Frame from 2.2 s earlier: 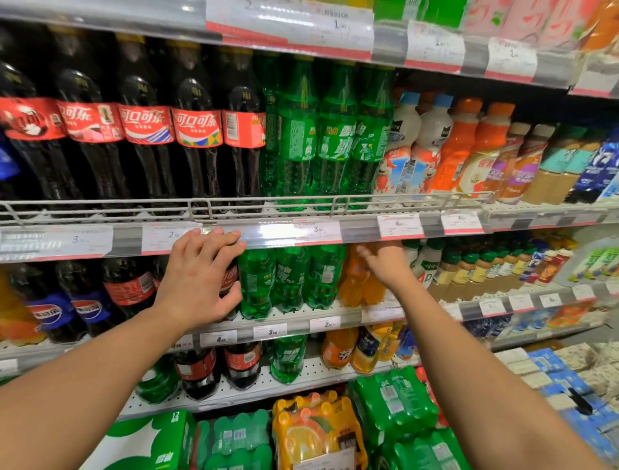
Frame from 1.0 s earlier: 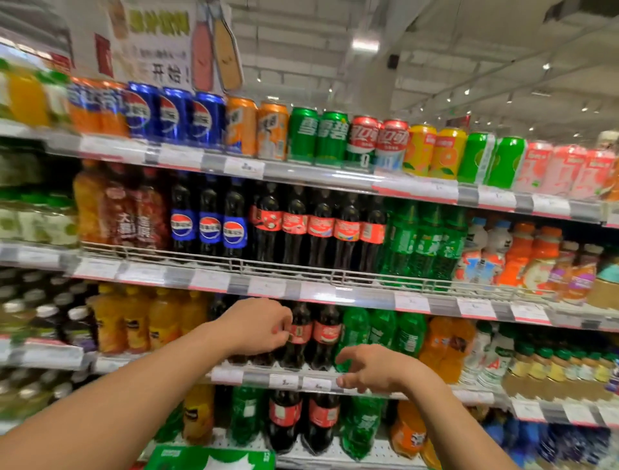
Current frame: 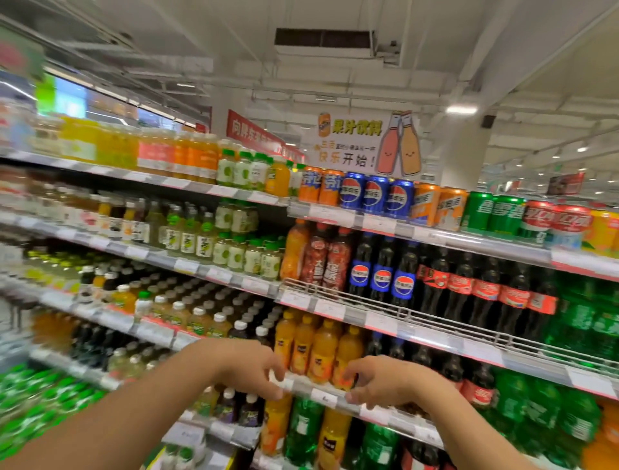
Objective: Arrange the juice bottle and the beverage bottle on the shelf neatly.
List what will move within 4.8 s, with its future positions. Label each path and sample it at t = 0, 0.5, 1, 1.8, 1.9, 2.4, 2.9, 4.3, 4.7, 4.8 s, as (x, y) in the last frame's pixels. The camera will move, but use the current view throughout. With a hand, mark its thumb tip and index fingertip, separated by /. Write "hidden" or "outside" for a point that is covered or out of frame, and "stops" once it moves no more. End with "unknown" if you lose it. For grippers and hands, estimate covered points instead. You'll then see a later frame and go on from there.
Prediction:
squat NFC orange juice bottle: (278, 178) (278, 178) (278, 178) (276, 177) (277, 178) (268, 184) (238, 257) (159, 292) (152, 288) (151, 287)
green-capped coconut water bottle: (143, 306) (143, 306) (143, 306) hidden hidden hidden hidden (130, 293) (146, 300) (146, 297)
left hand: (287, 392)/(288, 377) (206, 332)/(214, 322) (231, 206)/(237, 202) (228, 210)/(233, 195) (227, 211)/(233, 195) (226, 216)/(229, 195) (225, 215)/(230, 194) (139, 287)/(147, 283) (144, 301)/(155, 295) (143, 304)/(155, 295)
right hand: (345, 396)/(342, 377) (266, 305)/(264, 297) (263, 185)/(264, 183) (267, 176)/(289, 166) (267, 179)/(291, 169) (251, 189)/(274, 179) (220, 260)/(241, 254) (146, 303)/(163, 289) (141, 300)/(157, 285) (140, 300)/(155, 285)

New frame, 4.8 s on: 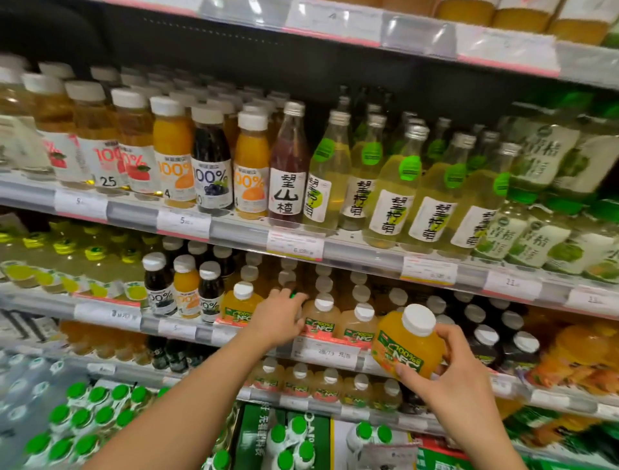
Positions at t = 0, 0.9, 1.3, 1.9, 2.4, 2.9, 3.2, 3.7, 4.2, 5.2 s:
squat NFC orange juice bottle: (408, 343) (339, 315) (274, 304) (275, 313) (276, 313) stops
green-capped coconut water bottle: (293, 299) (254, 317) (203, 358) (198, 381) (203, 387) (281, 375) (380, 381) (546, 376) outside outside
left hand: (303, 318)/(305, 293) (258, 313)/(254, 293) (205, 352)/(200, 328) (200, 371)/(196, 345) (209, 379)/(205, 350) (302, 357)/(284, 323) (412, 373)/(390, 330) (615, 326)/(570, 284) outside outside
right hand: (391, 371)/(419, 338) (331, 339)/(353, 305) (273, 319)/(290, 293) (274, 329)/(292, 306) (281, 321)/(289, 294) (294, 401)/(292, 351) (369, 410)/(378, 365) (541, 399)/(540, 355) outside outside

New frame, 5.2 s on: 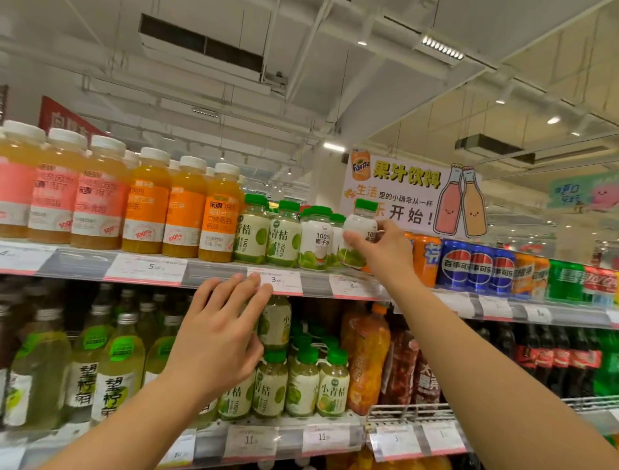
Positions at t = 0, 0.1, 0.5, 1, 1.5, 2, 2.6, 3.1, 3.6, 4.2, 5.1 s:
green-capped coconut water bottle: (359, 234) (352, 241) (348, 243) (348, 243) (346, 244) (346, 244) (346, 244) (346, 244) hidden hidden hidden
left hand: (253, 342)/(262, 292) (256, 342)/(263, 292) (259, 338)/(263, 291) (271, 333)/(268, 291) (239, 371)/(232, 340) outside unknown
right hand: (344, 231)/(364, 227) (337, 237)/(358, 235) (343, 251)/(356, 240) (340, 251)/(358, 244) (342, 284)/(361, 263) (165, 379)/(193, 342) outside outside outside outside outside

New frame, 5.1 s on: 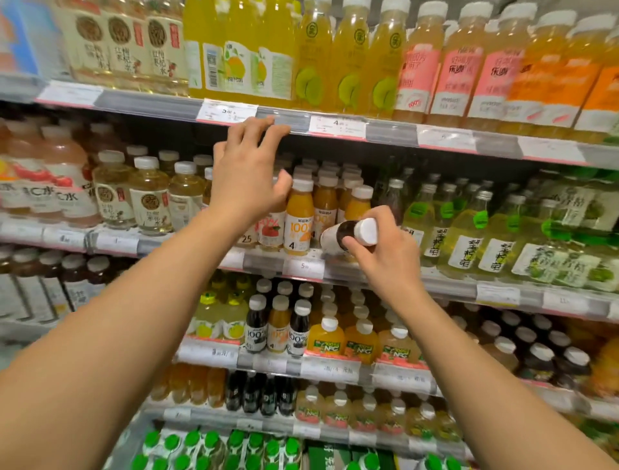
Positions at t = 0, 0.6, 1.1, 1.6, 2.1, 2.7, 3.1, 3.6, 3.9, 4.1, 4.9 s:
dark 100% grape juice bottle: (346, 236) (379, 329) (372, 325) (341, 321) (306, 328) (276, 324) (274, 327) stops
100% orange juice bottle: (279, 325) (279, 325) (281, 335) (279, 340) (267, 341) (226, 360) (218, 380) (224, 388) (220, 396) (220, 397) (203, 417)
dark 100% grape juice bottle: (299, 329) (299, 329) (299, 329) (299, 329) (299, 329) (299, 329) (299, 329) (294, 329) (293, 328) (290, 327) (288, 312)
left hand: (286, 173)/(282, 130) (286, 281)/(291, 280) (287, 318)/(288, 295) (262, 350)/(275, 329) (246, 361)/(256, 341) (213, 361)/(215, 345) (207, 376)/(209, 361) (215, 382)/(217, 366) (213, 392)/(217, 373) (213, 393)/(218, 374) (200, 405)/(202, 385)
right hand: (344, 239)/(364, 225) (394, 325)/(409, 322) (379, 319)/(392, 312) (343, 314)/(355, 306) (305, 321)/(317, 312) (271, 311)/(286, 301) (269, 310)/(282, 304) (291, 315)/(307, 318) (295, 315)/(306, 311) (294, 315)/(306, 311) (254, 309)/(262, 297)

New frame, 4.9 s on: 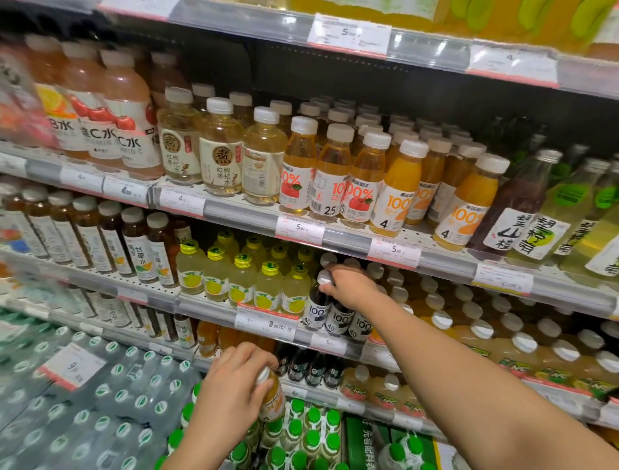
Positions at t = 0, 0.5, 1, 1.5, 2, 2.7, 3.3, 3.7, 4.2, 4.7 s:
100% orange juice bottle: (269, 395) (274, 397) (292, 372) (372, 320) (451, 257) (430, 196) (432, 197) stops
left hand: (273, 389)/(277, 369) (276, 393)/(280, 374) (295, 369)/(302, 342) (397, 310)/(395, 278) (388, 262)/(388, 243) (367, 291)/(378, 263) (369, 289)/(375, 269) (369, 291)/(375, 273) (425, 152)/(430, 124) (425, 154)/(427, 129)
right hand: (320, 287)/(327, 273) (321, 286)/(330, 280) (335, 298)/(338, 273) (359, 358)/(368, 314) (432, 273)/(452, 252) (410, 200)/(457, 180) (423, 190)/(461, 177) (433, 186)/(462, 187) (484, 162)/(498, 144) (478, 167)/(488, 147)

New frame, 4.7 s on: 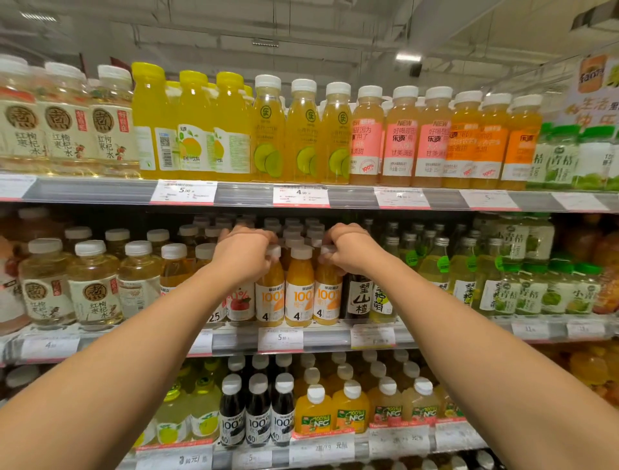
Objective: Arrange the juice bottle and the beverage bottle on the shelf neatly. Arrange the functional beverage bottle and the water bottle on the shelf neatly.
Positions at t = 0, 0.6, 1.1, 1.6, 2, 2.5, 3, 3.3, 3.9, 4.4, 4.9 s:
left hand: (278, 254)/(278, 234) (276, 261)/(279, 236) (284, 274)/(283, 254) (252, 358)/(251, 349) (132, 368)/(151, 341) outside outside outside outside outside outside
right hand: (321, 255)/(327, 238) (321, 267)/(324, 244) (327, 289)/(328, 248) (325, 408)/(307, 369) (254, 421)/(239, 378) (95, 398)/(111, 364) (88, 416)/(111, 377) (72, 445)/(94, 401) outside/(5, 367) outside outside

